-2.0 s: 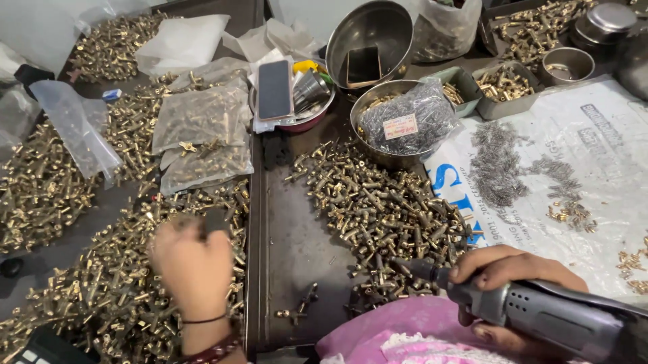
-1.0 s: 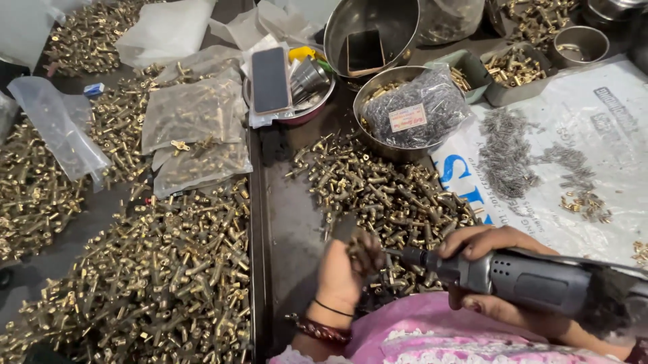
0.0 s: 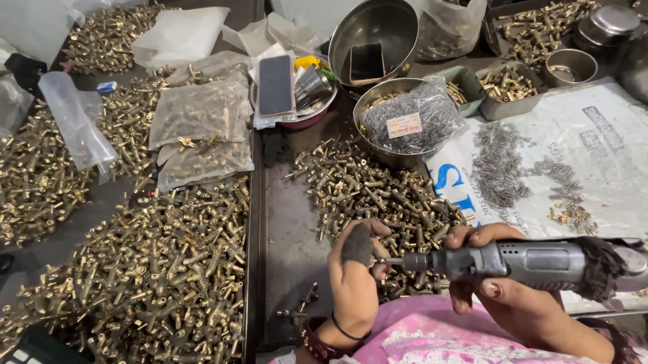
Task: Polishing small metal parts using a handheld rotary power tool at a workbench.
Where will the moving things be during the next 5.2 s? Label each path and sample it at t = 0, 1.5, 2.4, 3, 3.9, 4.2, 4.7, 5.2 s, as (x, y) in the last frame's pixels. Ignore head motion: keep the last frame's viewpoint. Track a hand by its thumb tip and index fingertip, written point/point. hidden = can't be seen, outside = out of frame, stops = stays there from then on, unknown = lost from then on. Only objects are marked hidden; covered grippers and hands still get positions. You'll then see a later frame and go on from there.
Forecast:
grey handheld rotary tool: (532, 263) (507, 276) (524, 290) (525, 305) (541, 295) (533, 268) (513, 291) (498, 292)
small brass part: hidden (317, 229) (369, 266) (370, 271) (374, 275) (376, 275) hidden hidden
left hand: (358, 228)/(382, 234) (315, 230)/(319, 220) (357, 226)/(389, 250) (370, 239)/(391, 251) (370, 242)/(395, 250) (366, 262)/(383, 244) (224, 241)/(212, 227) (325, 259)/(327, 235)
right hand: (493, 287)/(476, 241) (457, 304)/(452, 260) (467, 315)/(463, 267) (469, 329)/(466, 282) (488, 323)/(477, 270) (492, 295)/(472, 246) (462, 315)/(455, 269) (455, 293)/(444, 278)

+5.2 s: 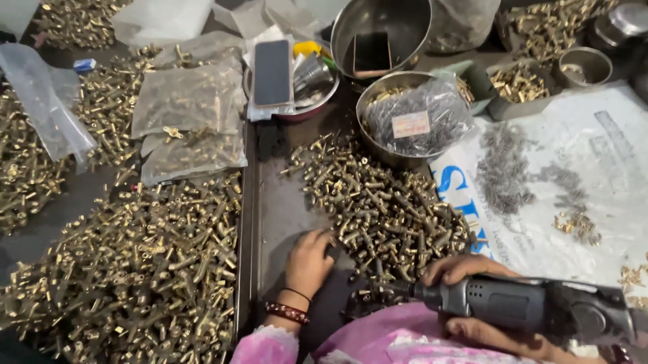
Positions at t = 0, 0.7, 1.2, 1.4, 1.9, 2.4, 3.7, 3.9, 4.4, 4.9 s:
grey handheld rotary tool: (503, 302) (529, 304) (545, 311) (543, 308) (505, 304) (495, 288) (533, 325) (534, 302) (532, 313) (504, 322)
small brass part: hidden (367, 279) (371, 290) (373, 293) hidden hidden hidden hidden hidden hidden
small brass part: hidden hidden hidden hidden hidden (318, 216) (371, 268) (374, 269) hidden hidden
left hand: (323, 261)/(325, 236) (363, 242)/(390, 265) (363, 248)/(396, 263) (370, 252)/(397, 264) (249, 220)/(238, 200) (319, 227)/(317, 210) (355, 230)/(384, 248) (354, 234)/(379, 244) (269, 237)/(277, 235) (321, 261)/(324, 233)
right hand: (458, 301)/(448, 286) (473, 329)/(468, 278) (491, 337)/(481, 281) (492, 334)/(477, 280) (451, 326)/(447, 282) (451, 312)/(446, 271) (468, 339)/(471, 293) (474, 325)/(477, 274) (467, 328)/(469, 282) (451, 333)/(449, 294)

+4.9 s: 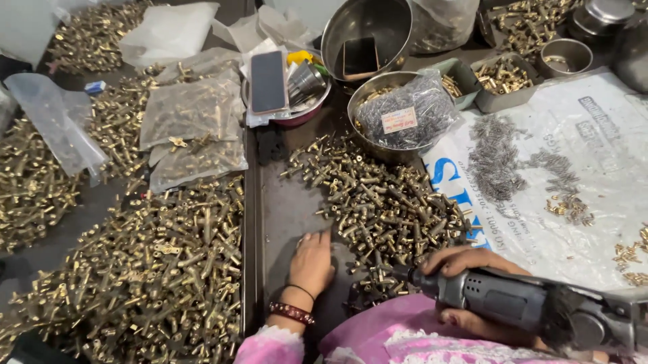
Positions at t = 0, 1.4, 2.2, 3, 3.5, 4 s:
grey handheld rotary tool: (498, 297) (526, 256) (481, 283) (505, 281) (529, 306) (517, 250)
left hand: (326, 258)/(328, 231) (356, 247)/(384, 241) (320, 225)/(311, 207) (357, 223)/(374, 242) (356, 220)/(387, 249) (355, 233)/(378, 237)
right hand: (448, 312)/(444, 274) (492, 277)/(468, 237) (432, 306)/(426, 265) (454, 300)/(454, 256) (467, 322)/(471, 276) (485, 269)/(466, 233)

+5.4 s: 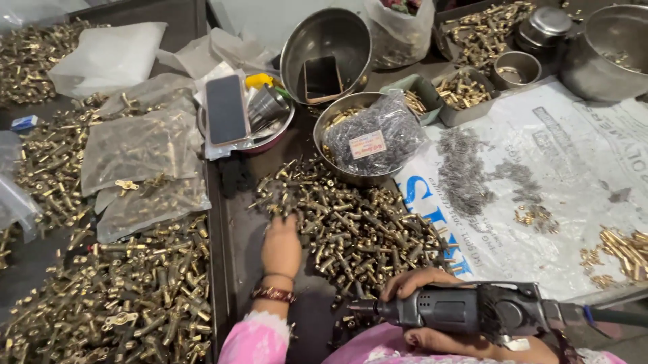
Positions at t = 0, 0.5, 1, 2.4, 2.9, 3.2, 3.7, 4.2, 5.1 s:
grey handheld rotary tool: (446, 308) (467, 309) (484, 309) (480, 303) (452, 291) (438, 303) (488, 321) (491, 332) (454, 329)
small brass part: hidden hidden hidden hidden hidden (272, 260) (344, 293) (347, 298) hidden
left hand: (288, 233)/(291, 221) (330, 257)/(342, 266) (335, 260)/(353, 284) (198, 276)/(189, 271) (267, 251)/(265, 229) (274, 270)/(272, 252) (337, 260)/(357, 282) (333, 264)/(358, 271) (253, 241)/(241, 217)
right hand: (409, 339)/(401, 298) (426, 337)/(419, 289) (436, 334)/(429, 287) (449, 332)/(435, 282) (412, 318)/(407, 281) (405, 330)/(397, 294) (438, 345)/(431, 293) (440, 351)/(436, 308) (416, 352)/(408, 311)

